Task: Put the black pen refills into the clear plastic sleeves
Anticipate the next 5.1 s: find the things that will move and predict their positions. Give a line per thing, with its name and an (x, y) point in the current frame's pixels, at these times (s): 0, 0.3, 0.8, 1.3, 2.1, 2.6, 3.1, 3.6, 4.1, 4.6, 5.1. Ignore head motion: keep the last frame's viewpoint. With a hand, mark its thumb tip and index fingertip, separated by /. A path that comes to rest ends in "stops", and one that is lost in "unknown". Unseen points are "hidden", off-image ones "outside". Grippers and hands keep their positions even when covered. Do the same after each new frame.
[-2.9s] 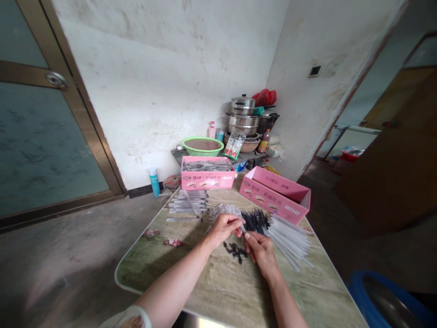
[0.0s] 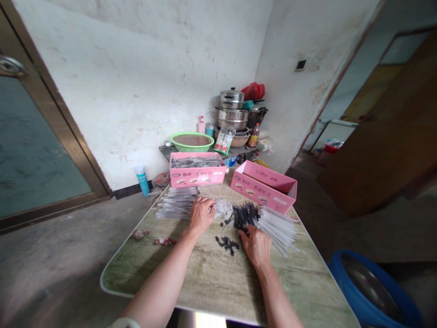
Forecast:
clear plastic pen barrel: hidden hidden hidden hidden (263, 227) (257, 236) (254, 225) (247, 225) (242, 223) (254, 222) (254, 221)
black pen refill: hidden hidden (225, 218) (226, 220) (224, 220) (224, 233) (227, 242) (237, 228) hidden hidden hidden
left hand: (213, 207)/(217, 205) (214, 208)/(219, 207) (232, 218)/(231, 218) (225, 210)/(224, 213) (223, 209)/(222, 212) (230, 216)/(227, 219) (236, 237)/(239, 241) (238, 228)/(240, 226) (219, 200)/(227, 204) (230, 238)/(233, 239) (227, 238)/(229, 239)
right hand: (242, 231)/(244, 234) (244, 230)/(244, 235) (237, 229)/(235, 229) (265, 228)/(265, 231) (263, 230)/(265, 236) (262, 220)/(260, 229) (265, 220)/(266, 222) (258, 220)/(259, 222) (253, 223)/(255, 222) (262, 223)/(264, 223) (262, 223)/(265, 223)

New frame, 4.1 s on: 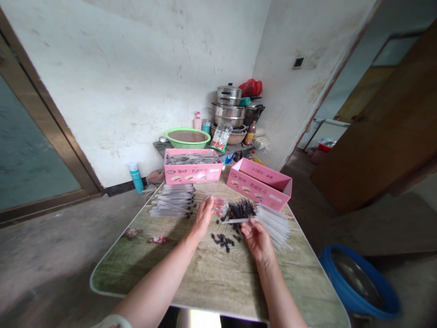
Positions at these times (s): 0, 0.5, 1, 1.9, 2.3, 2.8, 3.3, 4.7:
clear plastic pen barrel: (238, 220) (250, 219) (250, 218) (241, 220) stops
left hand: (215, 197)/(224, 201) (226, 235)/(229, 236) (223, 235)/(225, 236) (230, 220)/(227, 219) stops
right hand: (249, 220)/(251, 219) (258, 220)/(260, 220) (258, 220)/(260, 220) (252, 219)/(254, 220) stops

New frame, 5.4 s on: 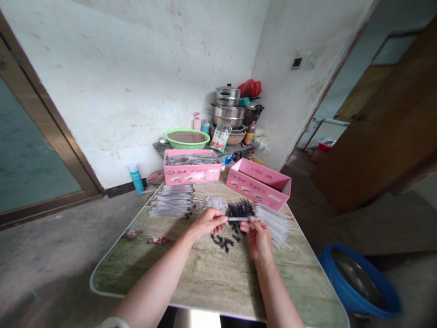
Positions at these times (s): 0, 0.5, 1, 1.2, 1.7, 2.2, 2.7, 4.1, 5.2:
clear plastic pen barrel: (238, 219) (238, 219) (240, 219) (246, 220) (250, 225) (245, 224) (240, 223) (228, 224) (159, 188)
left hand: (230, 217)/(225, 226) (230, 220)/(224, 223) (226, 215)/(225, 219) (211, 202)/(212, 199) (216, 212)/(220, 211) (212, 214)/(214, 213) (218, 218)/(220, 215) (225, 211)/(221, 212) (163, 188)/(164, 188)
right hand: (250, 218)/(251, 220) (250, 218)/(251, 220) (251, 218)/(250, 219) (256, 217)/(254, 220) (253, 216)/(248, 219) (246, 217)/(240, 219) (242, 219)/(236, 220) (230, 226)/(226, 228) (240, 220)/(237, 229)

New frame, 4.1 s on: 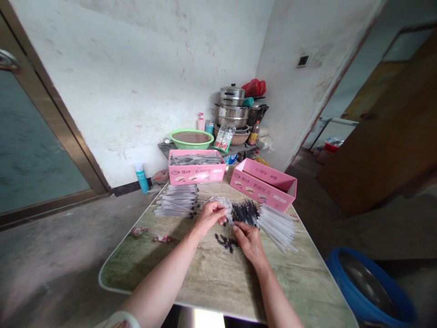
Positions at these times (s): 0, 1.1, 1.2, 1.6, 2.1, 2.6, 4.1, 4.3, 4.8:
clear plastic pen barrel: (232, 224) (164, 188) (163, 189) (161, 189) (164, 189) hidden hidden hidden hidden
left hand: (230, 211)/(225, 213) (168, 187)/(169, 188) (164, 190)/(164, 190) (160, 197)/(160, 194) (166, 194)/(162, 191) (199, 196)/(203, 190) (243, 233)/(245, 233) stops
right hand: (235, 227)/(230, 228) (245, 221)/(241, 230) (243, 221)/(240, 230) (246, 221)/(242, 230) (260, 221)/(257, 222) (267, 231)/(270, 226) unknown

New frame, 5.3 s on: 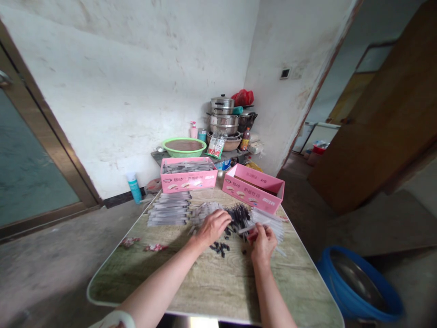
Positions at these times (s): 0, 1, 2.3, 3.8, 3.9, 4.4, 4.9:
clear plastic pen barrel: (249, 228) (244, 221) (244, 223) (238, 223) stops
black pen refill: (229, 217) (220, 214) (230, 226) hidden hidden hidden hidden
left hand: (229, 221)/(231, 222) (218, 212)/(218, 213) (228, 228)/(230, 227) (230, 224)/(227, 223) (229, 222)/(227, 222) (228, 222)/(225, 228) (227, 218)/(226, 221)
right hand: (259, 222)/(258, 231) (253, 223)/(253, 224) (253, 223)/(252, 225) (247, 221)/(247, 224) stops

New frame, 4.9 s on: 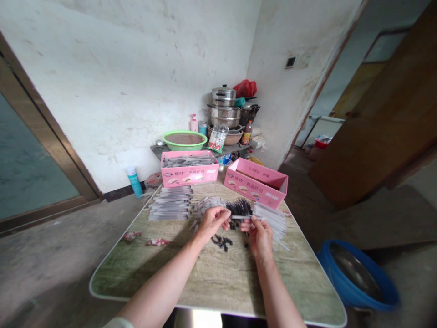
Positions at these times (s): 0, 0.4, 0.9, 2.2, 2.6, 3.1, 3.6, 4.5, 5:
black pen refill: hidden hidden hidden hidden hidden hidden hidden (220, 208) (227, 213)
left hand: (230, 213)/(230, 216) (232, 217)/(228, 223) (231, 213)/(229, 223) (231, 214)/(229, 224) (233, 218)/(230, 225) (217, 212)/(220, 213) (219, 220)/(226, 219) (215, 207)/(215, 198) (222, 208)/(220, 207)

